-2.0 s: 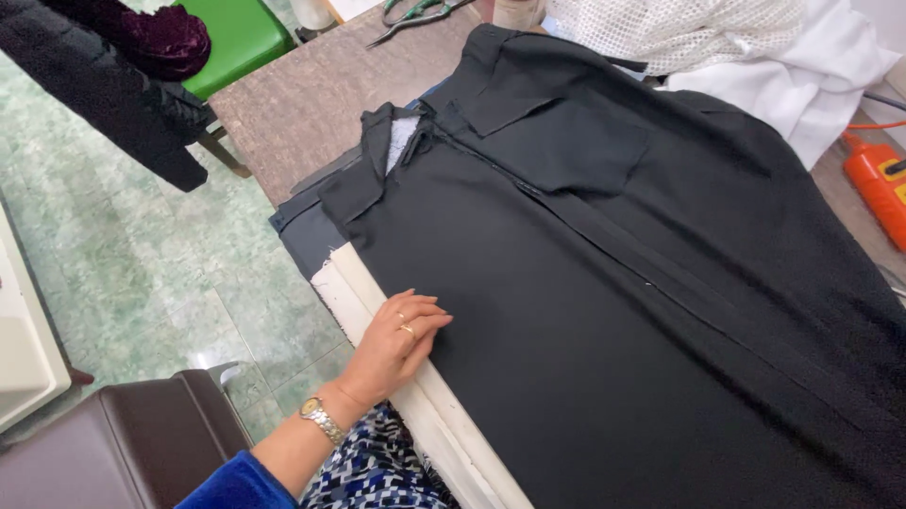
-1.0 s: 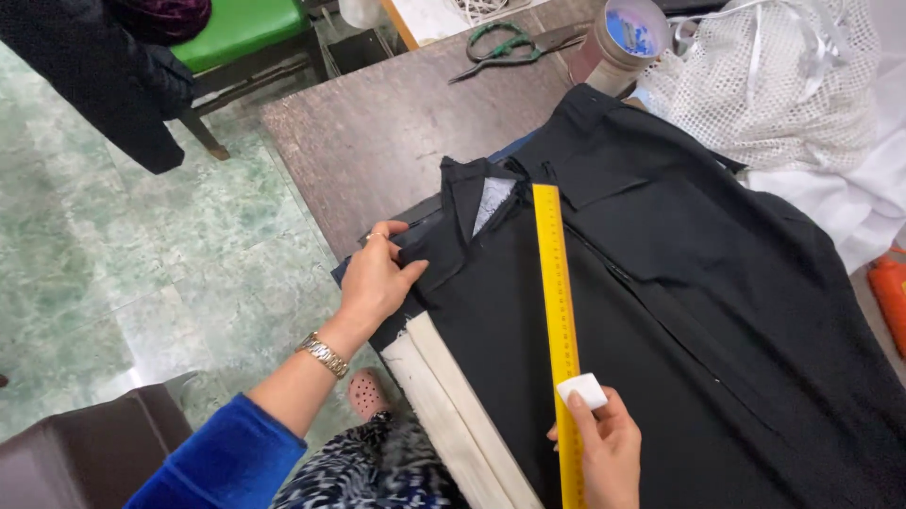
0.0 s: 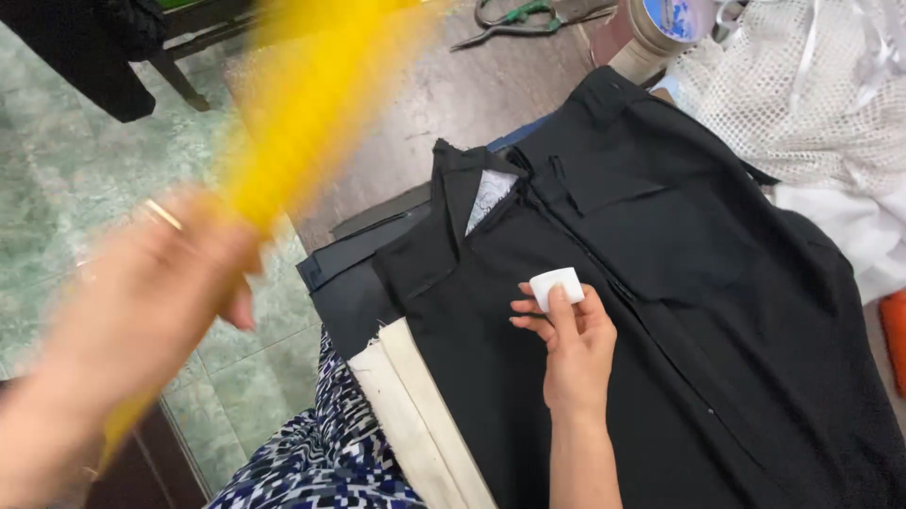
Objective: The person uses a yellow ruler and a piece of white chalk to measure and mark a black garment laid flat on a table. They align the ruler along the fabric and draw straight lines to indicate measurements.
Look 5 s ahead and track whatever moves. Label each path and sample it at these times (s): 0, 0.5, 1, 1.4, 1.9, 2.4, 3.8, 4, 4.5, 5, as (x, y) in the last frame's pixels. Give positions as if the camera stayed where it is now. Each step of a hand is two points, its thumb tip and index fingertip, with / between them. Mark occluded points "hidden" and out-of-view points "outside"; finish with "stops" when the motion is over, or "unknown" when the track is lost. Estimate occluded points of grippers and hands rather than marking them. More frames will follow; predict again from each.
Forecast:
yellow ruler: (262, 191) (290, 378) (256, 373) (257, 383) (257, 377) (253, 371) (275, 359) (277, 358) (301, 335) (354, 329)
white tailor's chalk: (556, 287) (538, 274) (527, 289) (506, 303) (425, 357) (426, 356) (490, 256) (485, 257) (582, 309) (672, 310)
left hand: (249, 228)/(258, 278) (350, 356)/(337, 357) (345, 327)/(337, 321) (357, 321)/(339, 320) (353, 320)/(338, 314) (350, 316)/(337, 309) (339, 324)/(318, 321) (342, 321)/(314, 324) (321, 328)/(311, 320) (347, 344)/(345, 326)
right hand: (556, 286)/(542, 285) (541, 274)/(531, 278) (527, 292)/(525, 285) (507, 306)/(506, 305) (418, 361)/(433, 370) (421, 358)/(435, 370) (490, 257)/(491, 268) (487, 257)/(488, 271) (581, 314)/(579, 319) (673, 309)/(664, 310)

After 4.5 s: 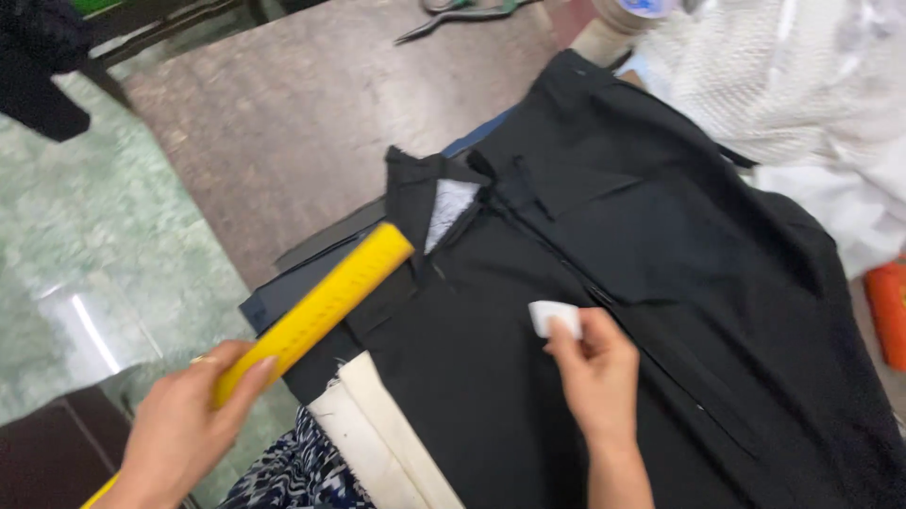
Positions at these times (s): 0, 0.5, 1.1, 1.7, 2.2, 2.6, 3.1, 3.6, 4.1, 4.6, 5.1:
yellow ruler: (248, 379) (308, 364) (352, 422) (368, 459) (371, 463) (341, 429) (393, 407) (296, 348) (350, 135) (382, 140) (371, 148)
white tailor's chalk: (555, 318) (651, 312) (537, 359) (559, 372) (554, 375) (622, 358) (655, 295) (644, 322) (612, 364) (598, 364) (571, 363)
left hand: (268, 370)/(259, 359) (301, 383)/(299, 361) (358, 424)/(362, 408) (380, 479)/(372, 445) (371, 485)/(371, 448) (331, 449)/(333, 415) (394, 420)/(392, 381) (316, 349)/(341, 312) (416, 173)/(409, 177) (432, 196)/(411, 175) (424, 207)/(396, 187)
right hand: (554, 324)/(553, 329) (652, 311)/(642, 312) (535, 360)/(532, 364) (559, 374)/(547, 362) (555, 377)/(543, 366) (624, 360)/(614, 346) (658, 295)/(645, 291) (647, 321)/(635, 322) (614, 368)/(609, 376) (594, 371)/(595, 369) (570, 367)/(566, 369)

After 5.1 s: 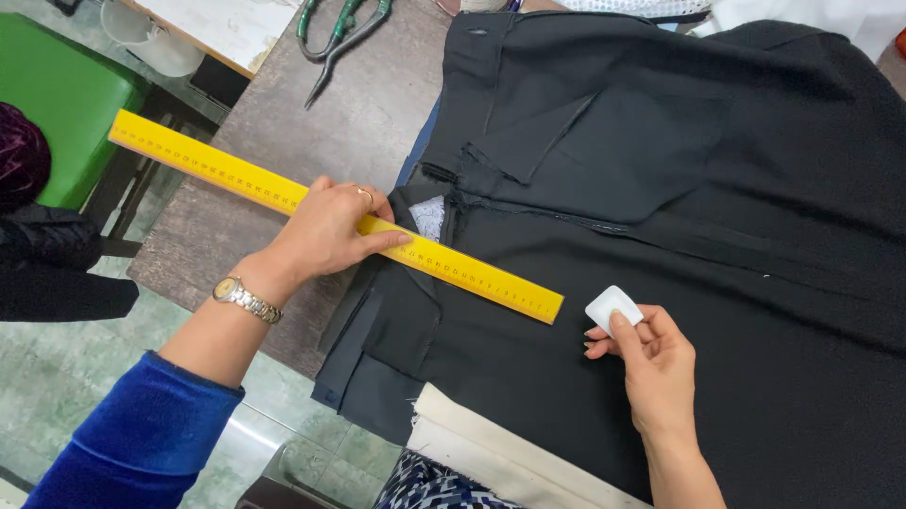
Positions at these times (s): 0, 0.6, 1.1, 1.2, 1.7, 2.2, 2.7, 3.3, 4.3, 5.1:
yellow ruler: (340, 219) (354, 220) (352, 223) (352, 223) (343, 223) (335, 222) (327, 217) (324, 216) (320, 206) (312, 213)
white tailor's chalk: (613, 310) (615, 319) (617, 323) (615, 323) (610, 323) (602, 322) (593, 321) (588, 319) stops
left hand: (411, 243)/(380, 237) (429, 246)/(410, 236) (425, 250)/(407, 236) (425, 248)/(404, 240) (412, 246)/(392, 235) (402, 244)/(381, 235) (394, 236)/(370, 223) (393, 236)/(365, 227) (385, 215)/(356, 208) (386, 236)/(358, 225)
right hand: (614, 315)/(612, 317) (616, 324)/(615, 327) (618, 330)/(618, 330) (617, 328)/(614, 330) (612, 329)/(607, 328) (601, 331)/(599, 327) (594, 329)/(593, 327) (588, 327)/(584, 324) stops

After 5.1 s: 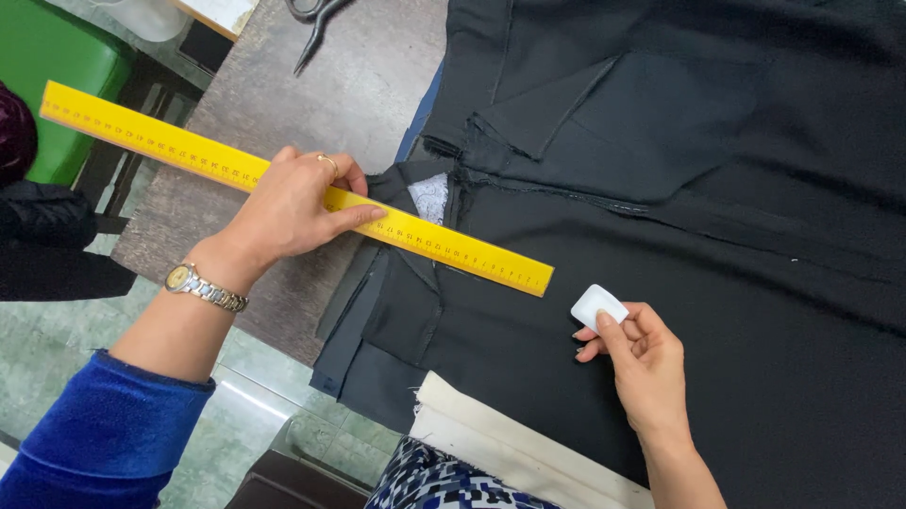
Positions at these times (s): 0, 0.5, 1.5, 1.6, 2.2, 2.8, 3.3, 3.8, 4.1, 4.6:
yellow ruler: (303, 192) (302, 193) (304, 194) (306, 195) (303, 195) (296, 191) (289, 188) (332, 355) (418, 399) (463, 403)
white tailor's chalk: (599, 308) (598, 307) (598, 307) (598, 307) (571, 301) (559, 300) (543, 355) (646, 272) (679, 189) (670, 137)
left hand: (385, 217)/(354, 204) (383, 218)/(353, 205) (384, 218)/(354, 205) (385, 218)/(355, 205) (384, 221)/(353, 209) (384, 222)/(353, 206) (384, 221)/(352, 208) (346, 340)/(337, 326) (419, 404)/(408, 377) (472, 403)/(454, 374)
right hand: (600, 315)/(596, 314) (600, 314)/(595, 315) (599, 313)/(594, 313) (600, 314)/(596, 314) (573, 312)/(574, 290) (560, 308)/(565, 289) (545, 358)/(547, 349) (649, 284)/(655, 282) (686, 194)/(680, 195) (680, 149)/(654, 154)

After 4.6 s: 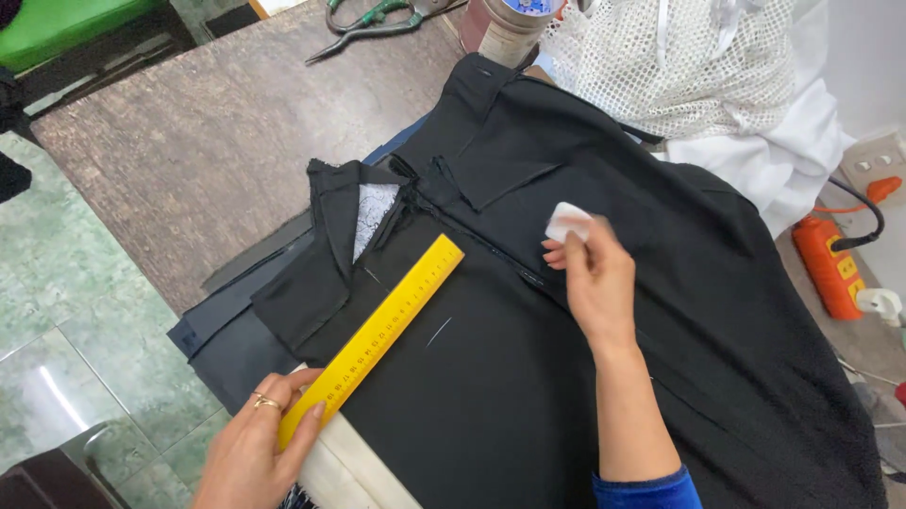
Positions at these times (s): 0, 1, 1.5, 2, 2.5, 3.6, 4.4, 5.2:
yellow ruler: (314, 407) (322, 406) (350, 391) stops
white tailor's chalk: (569, 223) (541, 220) (549, 219) (544, 216) (547, 214) (561, 200) (546, 209) (541, 210)
left hand: (324, 409)/(319, 377) (334, 404)/(333, 365) (368, 381)/(368, 349) stops
right hand: (574, 234)/(555, 232) (518, 251)/(522, 244) (522, 247)/(527, 238) (515, 245)/(524, 236) (524, 235)/(531, 236) (541, 221)/(544, 228) (521, 251)/(526, 228) (526, 229)/(529, 232)

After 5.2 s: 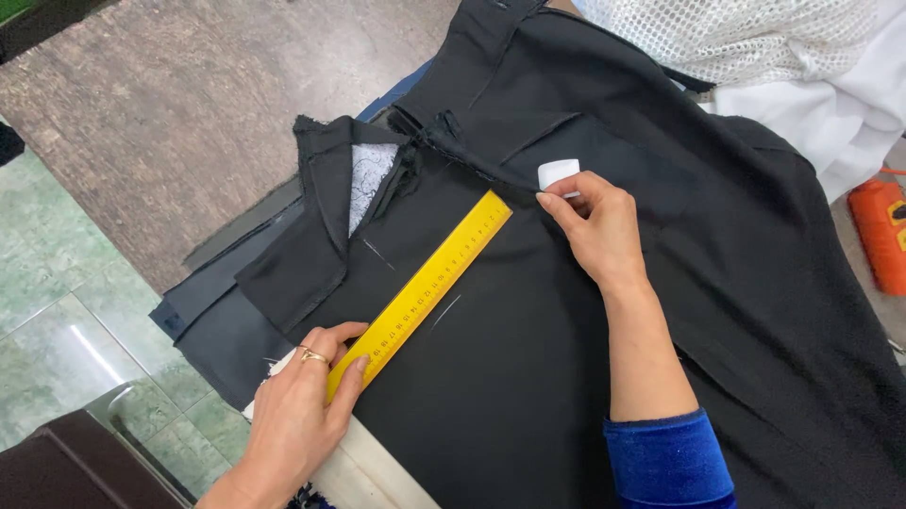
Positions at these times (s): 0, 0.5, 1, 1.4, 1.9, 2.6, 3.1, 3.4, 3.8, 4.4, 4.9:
yellow ruler: (347, 376) (357, 376) (356, 368) (352, 369) (349, 378) (349, 382) (356, 371) (354, 371) (353, 372) (344, 384) (195, 277)
white tailor's chalk: (559, 174) (558, 176) (557, 179) (583, 186) (545, 301) (516, 322) (469, 319) (464, 316) (461, 319) (468, 331) (338, 494)
left hand: (359, 363)/(361, 333) (371, 367)/(372, 335) (373, 357)/(374, 332) (372, 355)/(374, 334) (372, 357)/(369, 336) (373, 356)/(371, 334) (373, 357)/(369, 338) (369, 356)/(370, 334) (368, 359)/(371, 335) (363, 368)/(361, 347) (157, 216)/(117, 193)
right hand: (540, 197)/(544, 200) (537, 198)/(542, 201) (535, 202)/(542, 204) (583, 194)/(570, 194) (544, 315)/(544, 300) (517, 330)/(524, 319) (469, 321)/(472, 324) (465, 318)/(467, 324) (464, 323)/(466, 329) (469, 337)/(472, 343) (342, 495)/(352, 495)

